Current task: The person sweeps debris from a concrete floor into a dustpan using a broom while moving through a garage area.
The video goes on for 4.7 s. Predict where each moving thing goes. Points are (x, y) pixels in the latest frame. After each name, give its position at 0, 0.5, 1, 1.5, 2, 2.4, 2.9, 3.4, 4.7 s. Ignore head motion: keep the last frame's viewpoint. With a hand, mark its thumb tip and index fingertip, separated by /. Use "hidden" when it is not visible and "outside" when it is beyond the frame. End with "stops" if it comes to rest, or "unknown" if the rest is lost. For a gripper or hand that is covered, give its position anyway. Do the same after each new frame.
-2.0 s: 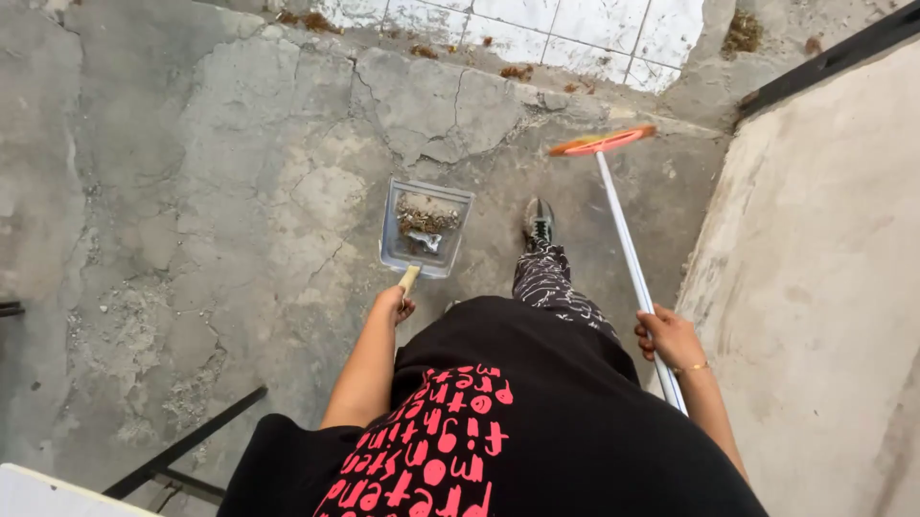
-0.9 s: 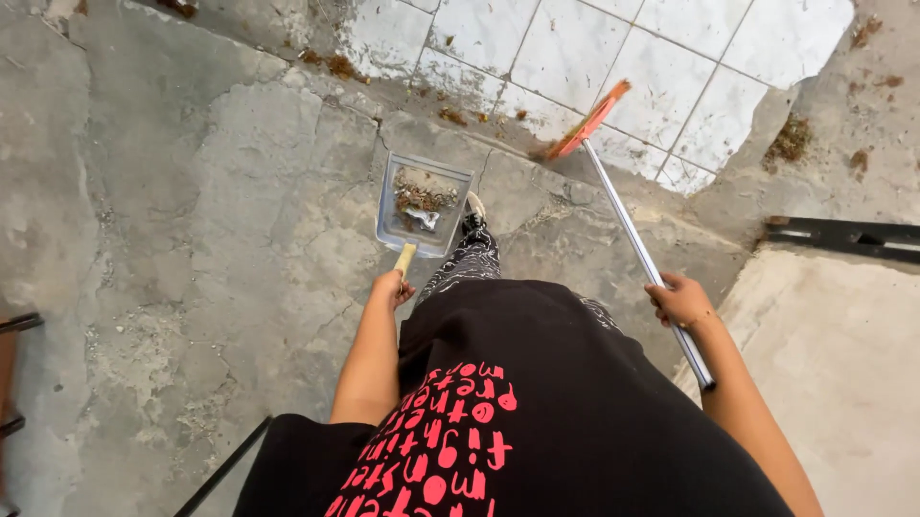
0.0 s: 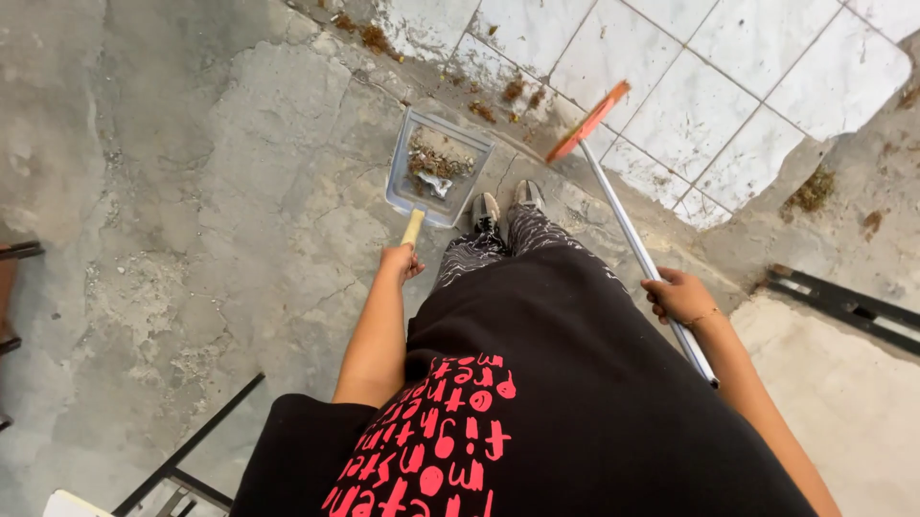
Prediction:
grey dustpan with yellow handle: (436, 172) (434, 175) (425, 162) (384, 145) (312, 141) (251, 118) (153, 49) outside outside
orange broom with silver handle: (632, 237) (609, 168) (573, 152) (532, 125) (435, 65) (308, 10) outside outside outside
left hand: (412, 241)/(415, 248) (414, 246)/(419, 253) (404, 236)/(410, 243) (367, 219)/(374, 225) (299, 207)/(305, 210) (243, 188)/(253, 193) (148, 133)/(163, 142) (87, 82)/(106, 94) (55, 54)/(73, 67)
right hand: (646, 282)/(646, 276) (622, 212)/(617, 215) (584, 182)/(581, 185) (573, 168)/(573, 152) (468, 109)/(481, 100) (350, 44)/(362, 39) outside outside outside

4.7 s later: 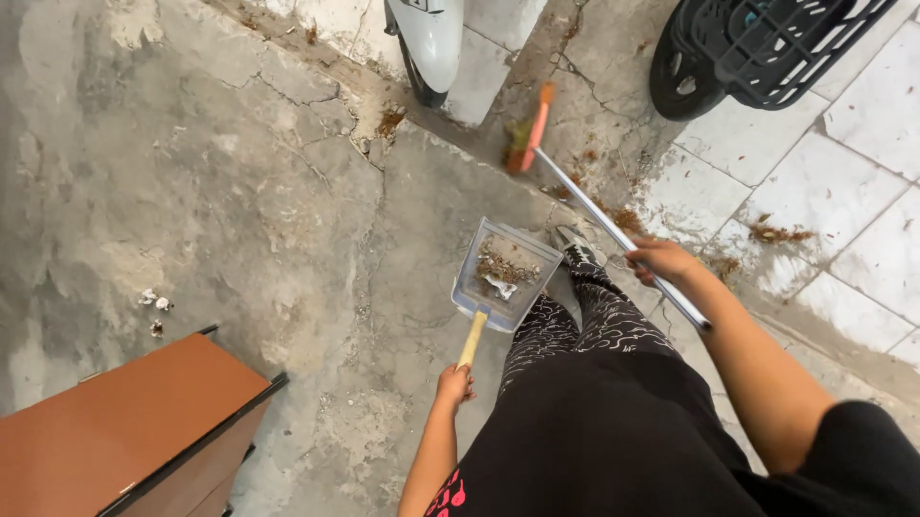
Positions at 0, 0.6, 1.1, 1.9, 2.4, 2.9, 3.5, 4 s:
grey dustpan with yellow handle: (503, 279) (508, 275) (499, 293) (499, 302) (496, 301) (503, 302) (504, 295) (511, 305)
orange broom with silver handle: (604, 221) (572, 213) (622, 235) (605, 247) (702, 306) (639, 278) (616, 262) (639, 272)
clump of brown leaf debris: (598, 205) (598, 205) (598, 205) (598, 205) (622, 242) (640, 243) stops
right hand: (629, 255)/(623, 249) (587, 242)/(580, 237) (651, 273)/(655, 279) (639, 283)/(640, 286) (736, 349)/(733, 348) (665, 315)/(660, 315) (627, 294)/(627, 285) (664, 309)/(659, 300)

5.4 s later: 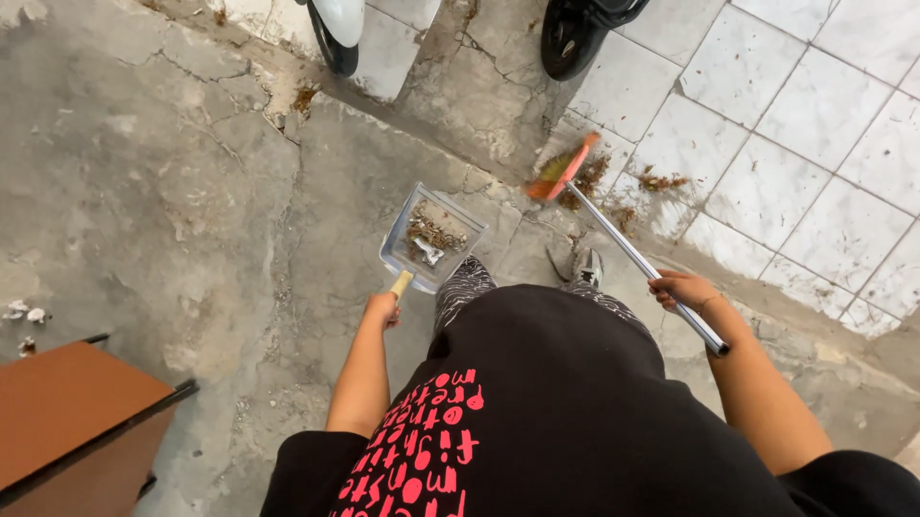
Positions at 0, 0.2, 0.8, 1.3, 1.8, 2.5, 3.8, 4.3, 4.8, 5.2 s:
grey dustpan with yellow handle: (430, 241) (449, 251) (519, 262) (549, 260) (547, 244) (576, 169) (608, 144) (610, 145) (607, 148) (602, 150)
orange broom with silver handle: (625, 244) (680, 264) (764, 265) (689, 169) (770, 253) (767, 207) (709, 266) (718, 268) (670, 249) (658, 240)
clump of brown leaf debris: (582, 181) (600, 194) (670, 193) (670, 193) (666, 200) (660, 180) (660, 180) (660, 180) (645, 169) (627, 151)
left hand: (397, 294)/(400, 301) (415, 305)/(420, 312) (476, 328)/(482, 332) (497, 332)/(502, 338) (500, 296)/(506, 308) (533, 205)/(528, 213) (564, 153)/(554, 147) (555, 146)/(552, 134) (554, 151)/(550, 142) (552, 153)/(549, 139)
right hand: (650, 283)/(650, 271) (708, 298)/(705, 284) (800, 305)/(786, 298) (701, 196)/(692, 191) (795, 296)/(782, 287) (771, 253)/(762, 254) (713, 337)/(698, 338) (706, 343)/(720, 335) (672, 302)/(673, 298) (665, 302)/(665, 298)

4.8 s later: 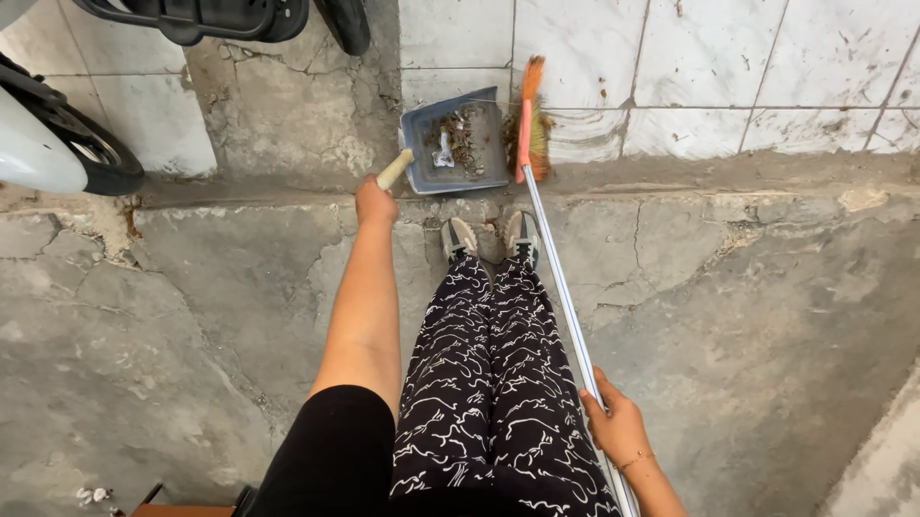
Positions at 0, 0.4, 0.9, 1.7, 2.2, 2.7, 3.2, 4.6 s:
grey dustpan with yellow handle: (451, 144) (448, 147) (452, 148) (451, 150) (447, 148) (437, 156) (429, 159) (424, 148)
orange broom with silver handle: (563, 294) (541, 295) (613, 303) (568, 288) (539, 298) (578, 265) (530, 289) (586, 180)
clump of brown leaf debris: (515, 141) (477, 136) (472, 139) (472, 139) (460, 143) (445, 148) (437, 152) (418, 147)
left hand: (386, 190)/(376, 178) (386, 193)/(373, 174) (390, 194)/(366, 174) (384, 191)/(365, 176) (381, 196)/(367, 182) (362, 203)/(347, 196) (361, 200)/(347, 194) (364, 201)/(324, 180)
right hand: (581, 393)/(588, 366) (567, 407)/(575, 377) (640, 443)/(654, 413) (585, 364)/(597, 335) (579, 410)/(585, 378) (587, 353)/(606, 323) (574, 408)/(578, 376) (630, 327)/(641, 295)

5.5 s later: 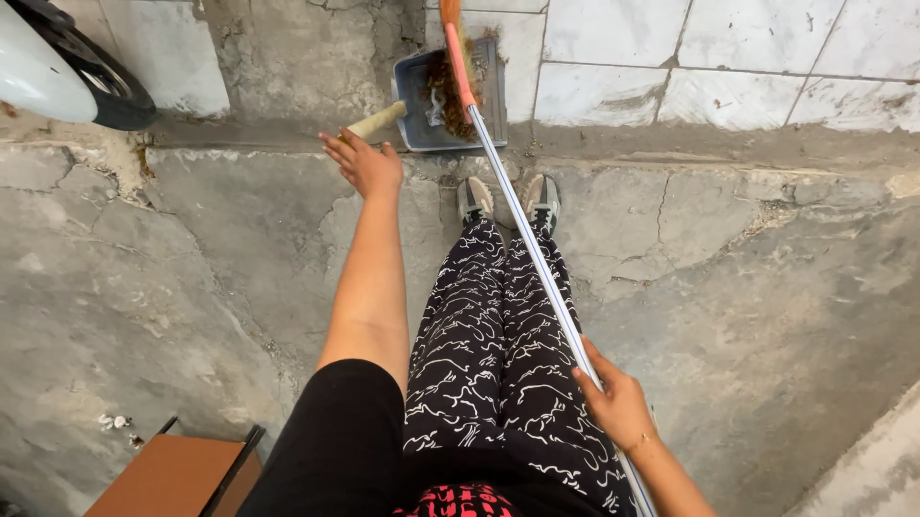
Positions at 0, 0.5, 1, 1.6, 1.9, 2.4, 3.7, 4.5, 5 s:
orange broom with silver handle: (533, 247) (550, 278) (592, 269) (614, 260) (602, 262) (593, 257) (601, 298) (584, 287) (575, 282)
left hand: (384, 145)/(337, 130) (508, 187)/(496, 192) (580, 209)/(581, 208) (531, 143)/(516, 112) (509, 138)/(518, 91) (471, 84)/(465, 78) (472, 98)/(472, 101) (513, 121)/(513, 114) (535, 117)/(531, 82)
right hand: (576, 369)/(583, 330) (635, 463)/(634, 423) (638, 452)/(658, 413) (655, 385)/(658, 372) (658, 396)/(664, 380) (658, 394)/(663, 378) (687, 435)/(695, 420) (665, 414)/(671, 403) (658, 403)/(664, 393)

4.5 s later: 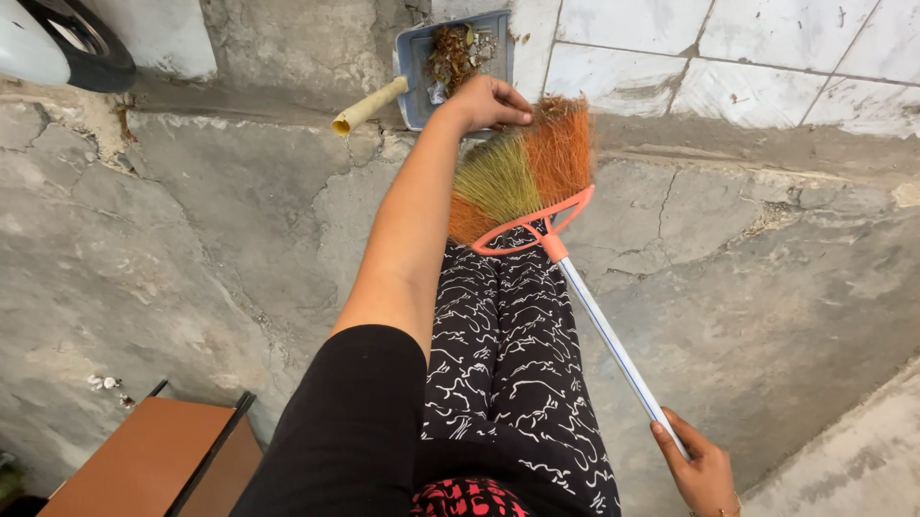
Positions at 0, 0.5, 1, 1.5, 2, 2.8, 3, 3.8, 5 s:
grey dustpan with yellow handle: (450, 73) (450, 73) (450, 73) (450, 73) (450, 73) (447, 77) (448, 74) (431, 71) (460, 70)
orange broom with silver handle: (585, 294) (577, 289) (585, 285) (639, 284) (653, 208) (628, 200) (620, 217) (622, 145) (678, 226)
clump of brown leaf debris: (453, 59) (453, 59) (453, 59) (453, 59) (453, 59) (453, 59) (453, 59) (453, 59) (446, 79)
left hand: (526, 121)/(527, 112) (551, 121)/(549, 80) (475, 90)/(469, 79) (431, 105)/(423, 92) (444, 194)/(450, 169) (365, 121)/(348, 107) (351, 121)/(341, 109) (341, 119)/(326, 107) (377, 186)/(360, 185)
right hand: (657, 428)/(662, 415) (650, 419)/(657, 407) (647, 416)/(657, 404) (630, 412)/(648, 393) (645, 303)/(656, 285) (624, 296)/(645, 275) (611, 278)/(628, 264) (609, 182)/(631, 159) (687, 359)/(689, 340)

